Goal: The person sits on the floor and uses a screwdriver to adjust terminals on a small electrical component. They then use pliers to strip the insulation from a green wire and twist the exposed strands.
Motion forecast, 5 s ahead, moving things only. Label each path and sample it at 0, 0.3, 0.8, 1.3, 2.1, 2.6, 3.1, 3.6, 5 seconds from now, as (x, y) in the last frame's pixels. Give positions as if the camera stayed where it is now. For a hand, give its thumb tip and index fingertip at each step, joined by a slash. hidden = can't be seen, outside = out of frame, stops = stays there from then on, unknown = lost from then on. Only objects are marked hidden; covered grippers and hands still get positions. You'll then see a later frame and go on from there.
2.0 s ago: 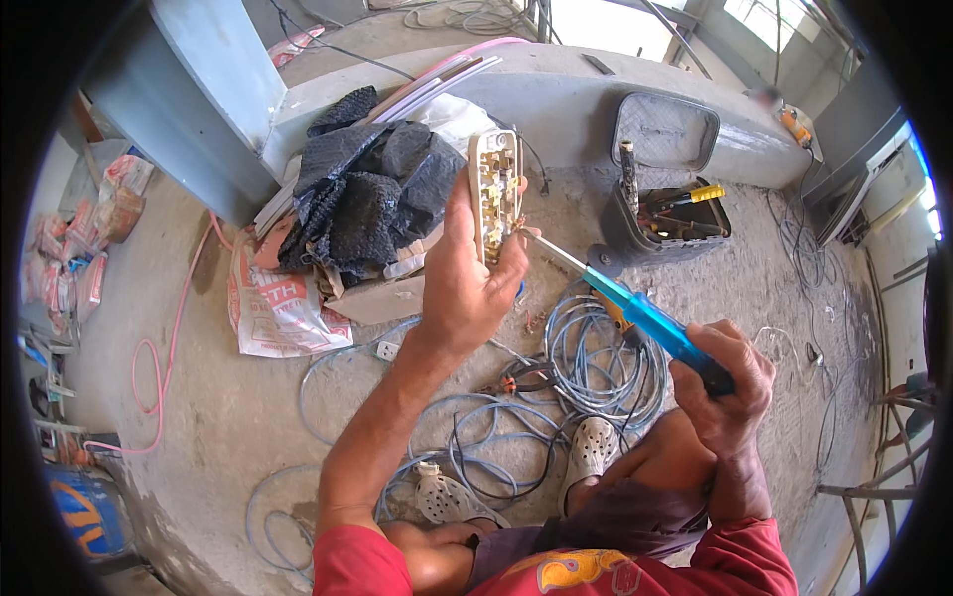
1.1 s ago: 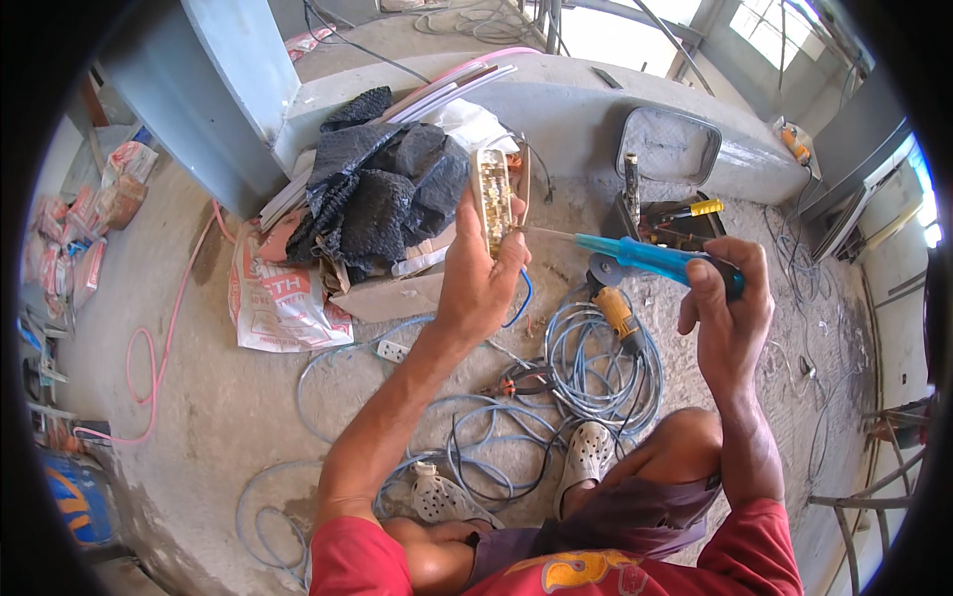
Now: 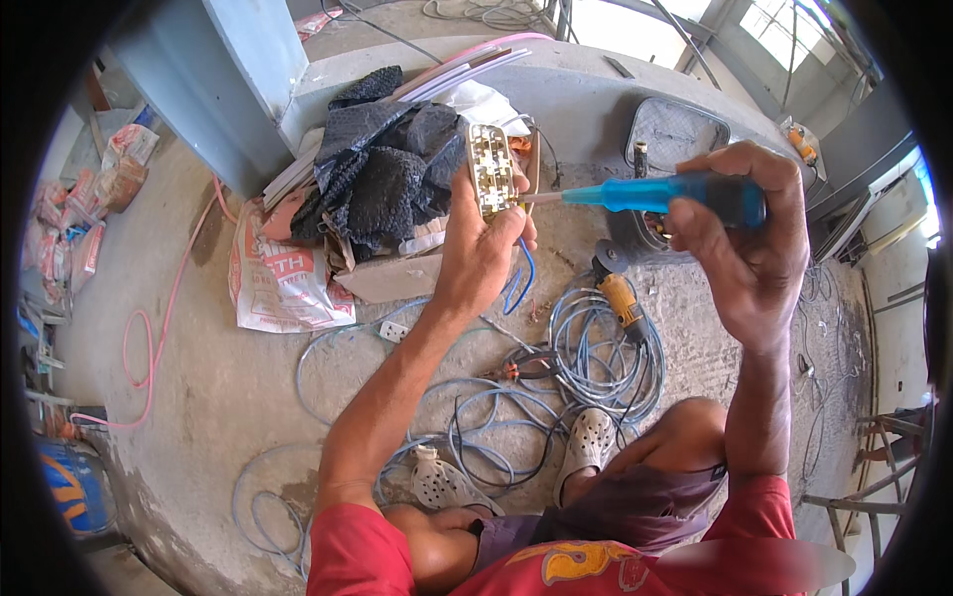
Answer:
white electrical socket with brass terminals: (493, 173) (497, 173) (486, 174) (445, 150) (455, 155) (463, 157) (460, 182) (470, 192) (472, 159)
blue-handled screwdriver: (640, 194) (640, 196) (641, 215) (605, 227) (605, 225) (611, 230) (603, 236) (599, 247) (626, 237)
short blue wire: (527, 283) (526, 284) (521, 264) (501, 244) (497, 265) (511, 260) (521, 265) (530, 274) (532, 262)
left hand: (515, 212)/(501, 159) (520, 216)/(504, 162) (513, 217)/(487, 159) (480, 190)/(445, 138) (489, 207)/(450, 136) (480, 201)/(476, 148) (477, 200)/(487, 181) (488, 202)/(499, 209) (478, 184)/(483, 188)
right hand: (670, 207)/(713, 156) (670, 206)/(709, 152) (679, 238)/(712, 206) (648, 257)/(675, 233) (651, 237)/(664, 249) (650, 243)/(673, 245) (632, 262)/(659, 254) (623, 269)/(647, 243) (638, 274)/(672, 236)

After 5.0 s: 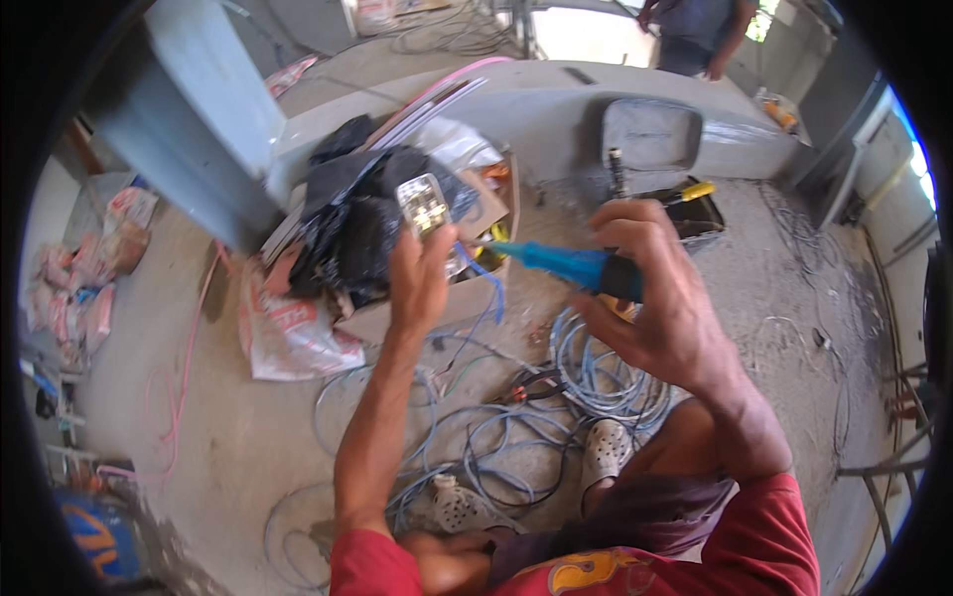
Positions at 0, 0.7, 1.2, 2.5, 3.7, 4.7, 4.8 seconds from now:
white electrical socket with brass terminals: (426, 210) (426, 231) (430, 228) (421, 235) (420, 233) (414, 226) (413, 221)
blue-handled screwdriver: (554, 261) (534, 263) (556, 252) (534, 252) (541, 257) (555, 247) (553, 241)
short blue wire: (499, 295) (496, 307) hidden (490, 317) (489, 308) (480, 290) (482, 286)
left hand: (435, 233)/(441, 234) (442, 243)/(460, 246) (441, 242)/(452, 238) (441, 244)/(445, 236) (444, 243)/(446, 235) (447, 252)/(427, 221) (447, 248)/(425, 221)
right hand: (575, 292)/(599, 249) (564, 287)/(581, 231) (579, 291)/(580, 220) (559, 281)/(572, 214) (573, 281)/(594, 223) (595, 260)/(627, 239) (591, 257)/(623, 229)

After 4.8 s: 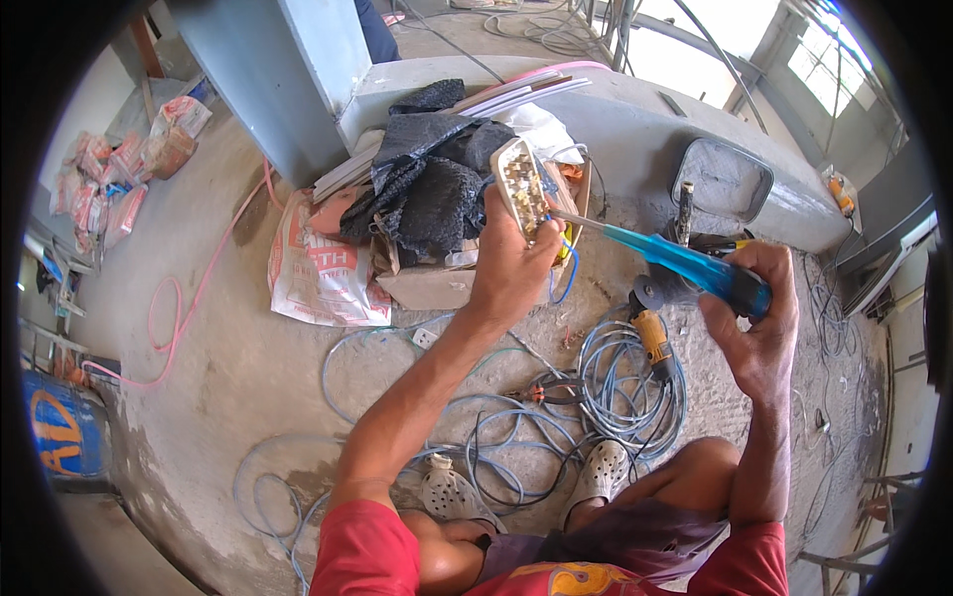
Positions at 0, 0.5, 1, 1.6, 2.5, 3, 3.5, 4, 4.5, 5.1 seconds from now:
white electrical socket with brass terminals: (521, 188) (518, 183) (510, 180) (471, 210) (496, 210) (491, 194) (493, 194) (504, 203) (509, 206) (510, 213)
blue-handled screwdriver: (670, 256) (661, 255) (658, 255) (632, 271) (611, 289) (612, 279) (606, 277) (610, 287) (605, 282) (602, 295)
short blue wire: (572, 276) (559, 278) (559, 274) (556, 290) (540, 294) (537, 287) (533, 288) (532, 290) stops
left hand: (549, 226)/(534, 192) (542, 222)/(529, 190) (539, 220)/(525, 188) (514, 241)/(493, 198) (519, 239)/(510, 217) (516, 228)/(506, 200) (515, 229)/(508, 202) (521, 235)/(513, 203) (525, 238)/(518, 214) (521, 243)/(516, 214)
right hand: (702, 284)/(734, 268) (696, 288)/(721, 274) (689, 283)/(718, 257) (667, 303)/(688, 287) (642, 319)/(650, 296) (645, 312)/(646, 283) (632, 313)/(638, 300) (633, 302)/(634, 309) (631, 297)/(633, 299) (626, 299)/(622, 327)

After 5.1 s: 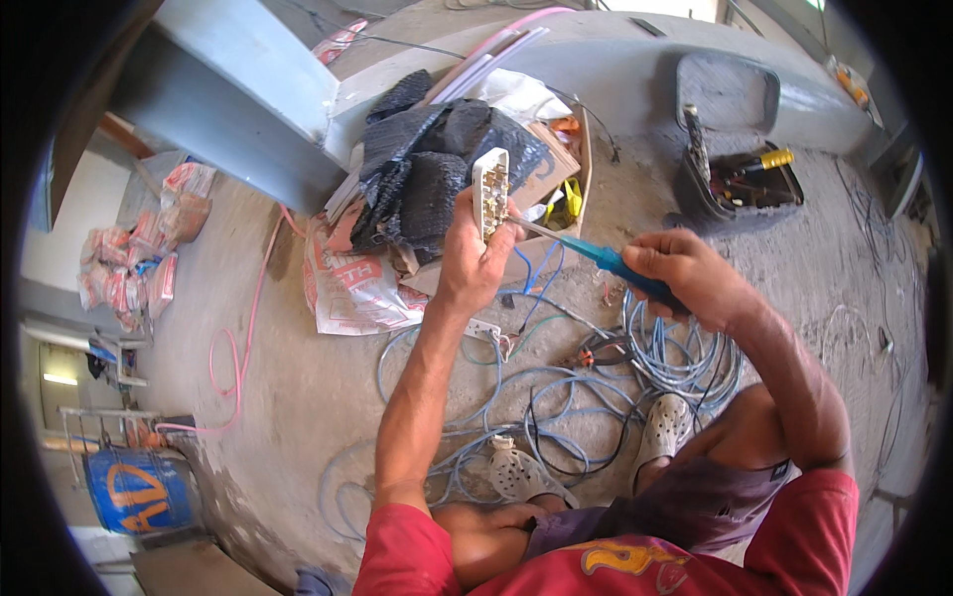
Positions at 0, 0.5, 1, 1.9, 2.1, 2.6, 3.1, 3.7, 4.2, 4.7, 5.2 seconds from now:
white electrical socket with brass terminals: (491, 195) (383, 293) (414, 305) (405, 320) (409, 324) (401, 317) (415, 322) (453, 311) (476, 303) (479, 302) (476, 294)
blue-handled screwdriver: (605, 258) (517, 240) (474, 303) (477, 328) (480, 320) (465, 348) (477, 349) (499, 338) (507, 332) stops
short blue wire: (529, 273) (445, 395) (462, 388) (452, 341) (446, 329) hidden hidden (478, 382) (473, 347) (475, 380) (473, 382)
left hand: (510, 223)/(499, 194) (391, 316)/(393, 276) (432, 328)/(432, 316) (432, 327)/(420, 309) (426, 331)/(420, 311) (435, 321)/(416, 307) (446, 329)/(425, 312) (461, 330)/(451, 311) (467, 351)/(459, 337) (463, 345)/(453, 346) (462, 334)/(460, 326)
right hand: (631, 257)/(635, 288) (505, 276)/(502, 267) (450, 328)/(449, 327) (462, 347)/(472, 351) (466, 337)/(480, 340) (462, 358)/(467, 356) (464, 362)/(467, 359) (469, 332)/(471, 332) (474, 315)/(479, 321) (472, 338)/(476, 324) (474, 325)/(473, 321)

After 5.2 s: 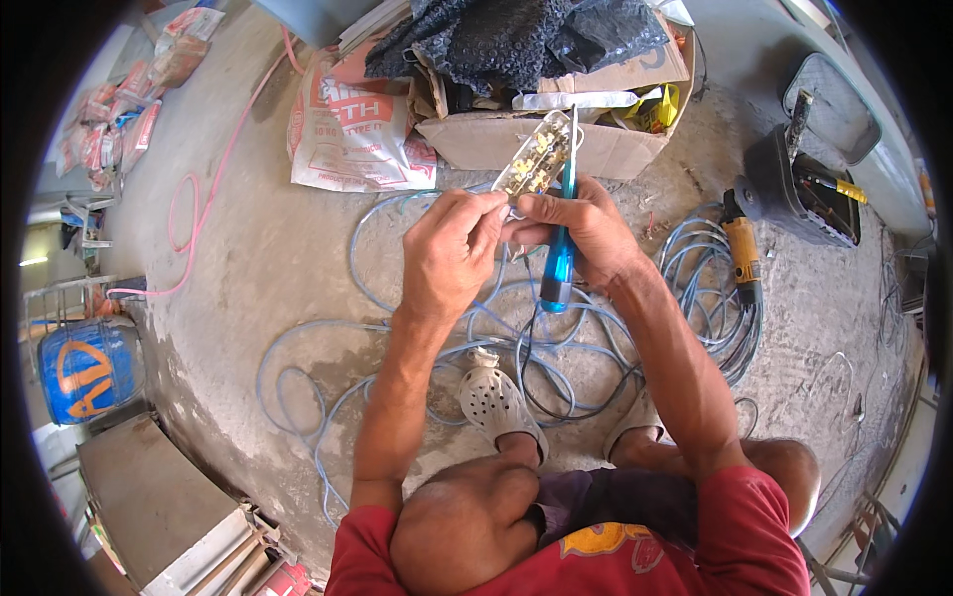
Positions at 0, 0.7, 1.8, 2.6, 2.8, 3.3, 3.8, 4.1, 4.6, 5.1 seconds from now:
white electrical socket with brass terminals: (538, 159) (553, 169) (562, 128) (494, 171) (459, 169) (463, 236) (497, 298) (494, 340) stops
blue-handled screwdriver: (564, 216) (564, 208) (593, 184) (555, 202) (553, 214) (512, 237) (504, 275) (517, 319) (524, 306) (518, 304)
short blue wire: (499, 280) (480, 316) (513, 201) (534, 305) (535, 264) (608, 206) (595, 188) (529, 174) (474, 179) (422, 256)
left hand: (503, 208)/(503, 196) (496, 204)/(502, 203) (525, 200)/(508, 185) (518, 242)/(490, 149) (504, 218)/(426, 134) (459, 241)/(432, 192) (503, 300)/(497, 300) (503, 327)/(500, 330) (514, 330)/(496, 348) (509, 320)/(499, 344)
right hand: (524, 200)/(517, 194) (524, 208)/(534, 177) (546, 175)/(563, 139) (518, 222)/(523, 164) (508, 228)/(513, 178) (507, 273)/(507, 249) (524, 308)/(522, 288) (533, 325)/(532, 311) (527, 315)/(527, 301) (515, 317)/(510, 297)

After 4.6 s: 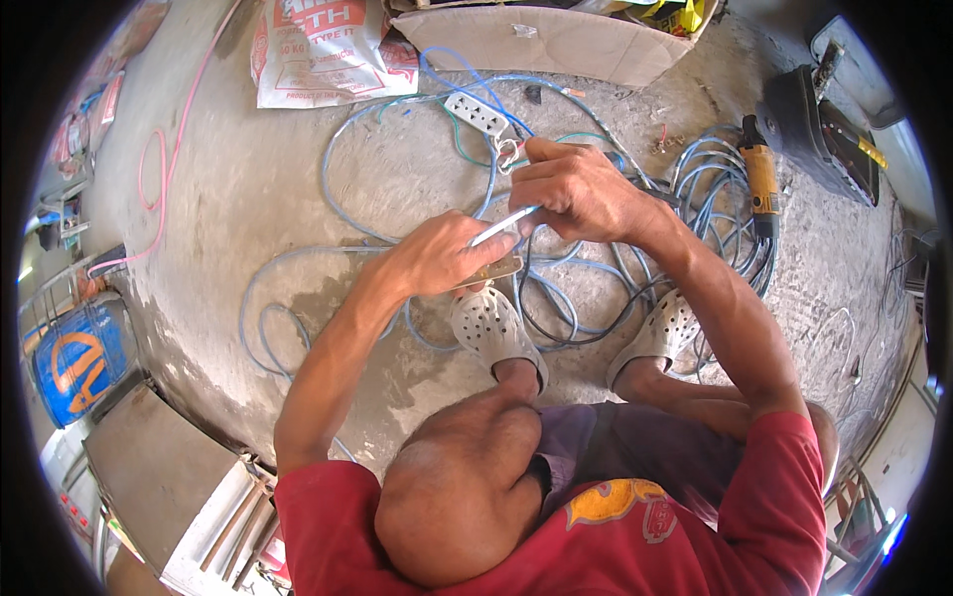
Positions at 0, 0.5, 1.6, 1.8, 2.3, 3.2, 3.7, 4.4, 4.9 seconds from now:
white electrical socket with brass terminals: (491, 268) (490, 263) (500, 231) (503, 235) (497, 244) (391, 275) stops
blue-handled screwdriver: (524, 213) (516, 213) (539, 179) (541, 185) (537, 205) (552, 441) (678, 404) (675, 179) hidden
short blue wire: (462, 77) (404, 167) (390, 168) (387, 174) (399, 185) (374, 177) stops
left hand: (512, 242)/(491, 264) (505, 231)/(494, 259) (484, 191)/(510, 208) (487, 198)/(504, 212) (483, 205)/(510, 221) (389, 213)/(389, 213) (404, 210)/(403, 209) (421, 140)/(419, 131) (504, 181)/(510, 163)
right hand: (528, 225)/(527, 208) (513, 228)/(506, 205) (511, 182)/(515, 187) (511, 185)/(514, 190) (507, 201)/(507, 208) (527, 471)/(517, 354) (562, 462)/(536, 363) (662, 185)/(677, 181) (641, 161)/(637, 128)

